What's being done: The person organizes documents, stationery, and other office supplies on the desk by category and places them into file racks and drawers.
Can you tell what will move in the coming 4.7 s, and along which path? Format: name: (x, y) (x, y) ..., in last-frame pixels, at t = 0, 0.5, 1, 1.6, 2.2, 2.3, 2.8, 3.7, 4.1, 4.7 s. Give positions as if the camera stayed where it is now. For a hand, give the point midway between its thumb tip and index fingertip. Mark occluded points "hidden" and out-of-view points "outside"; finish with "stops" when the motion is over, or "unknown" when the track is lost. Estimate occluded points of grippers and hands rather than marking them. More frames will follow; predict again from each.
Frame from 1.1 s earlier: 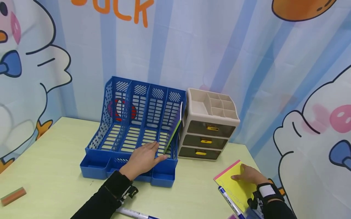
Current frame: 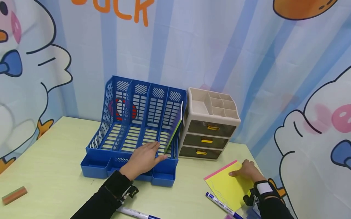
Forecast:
yellow notebook with pink spine: (230, 186) (227, 180) (223, 175) (210, 168) (199, 163) (198, 164) (192, 163) (190, 155) (189, 153) (186, 147)
left hand: (164, 147) (169, 147) (174, 150) (180, 154) (184, 155) (185, 157) (182, 160) (177, 155) (176, 153) (174, 145)
right hand: (231, 164) (230, 152) (224, 142) (213, 140) (199, 143) (197, 144) (192, 141) (208, 131) (199, 138) (192, 145)

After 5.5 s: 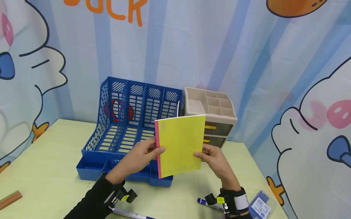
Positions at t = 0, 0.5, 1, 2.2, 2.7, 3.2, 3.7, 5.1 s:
yellow notebook with pink spine: (180, 145) (175, 153) (171, 154) (153, 135) (146, 128) (143, 122) (152, 115) (164, 118)
left hand: (166, 141) (159, 136) (156, 138) (137, 125) (131, 120) (131, 116) (142, 111) (163, 115)
right hand: (191, 147) (188, 151) (185, 152) (181, 144) (174, 148) stops

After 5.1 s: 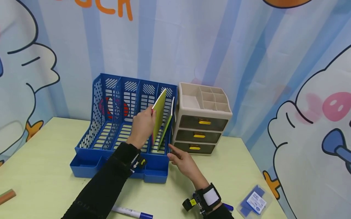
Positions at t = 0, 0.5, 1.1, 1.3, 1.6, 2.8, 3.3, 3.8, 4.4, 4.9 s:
yellow notebook with pink spine: (159, 114) (164, 111) (168, 114) (169, 113) (170, 110) hidden (165, 128) stops
left hand: (157, 111) (161, 113) (168, 116) (170, 113) (173, 108) (183, 98) (180, 98) (182, 99) stops

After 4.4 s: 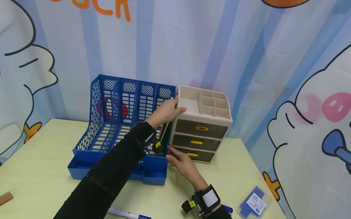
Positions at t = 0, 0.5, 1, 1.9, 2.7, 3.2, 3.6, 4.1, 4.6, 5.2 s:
translucent drawer with yellow handle: (201, 128) (201, 128) (201, 128) (201, 128) (200, 129) (200, 131) (201, 135) (202, 138) (203, 142) (204, 142)
right hand: (168, 147) (167, 147) (169, 145) (185, 134) (197, 126) (198, 127) (198, 131) (197, 136) (198, 140) (195, 144)

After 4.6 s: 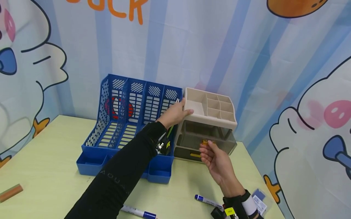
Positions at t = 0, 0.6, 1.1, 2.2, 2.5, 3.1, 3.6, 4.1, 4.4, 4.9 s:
blue and white marker: (213, 203) (213, 203) (213, 203) (213, 203) (213, 203) (213, 203) (212, 203) (212, 203) (212, 200) (211, 191)
right hand: (203, 140) (201, 145) (198, 155) (200, 185) (202, 190) (203, 193) (202, 194) (202, 195) (202, 192) (201, 183)

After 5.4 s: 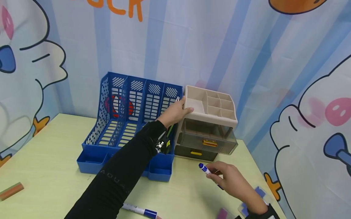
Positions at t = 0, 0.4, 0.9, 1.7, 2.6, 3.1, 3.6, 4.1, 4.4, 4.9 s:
blue and white marker: (211, 176) (214, 165) (217, 151) (221, 128) (206, 128) (201, 132) (204, 144) stops
right hand: (202, 168) (206, 157) (211, 145) (214, 124) (198, 126) (194, 130) (193, 132) (200, 123) (207, 117) (219, 109)

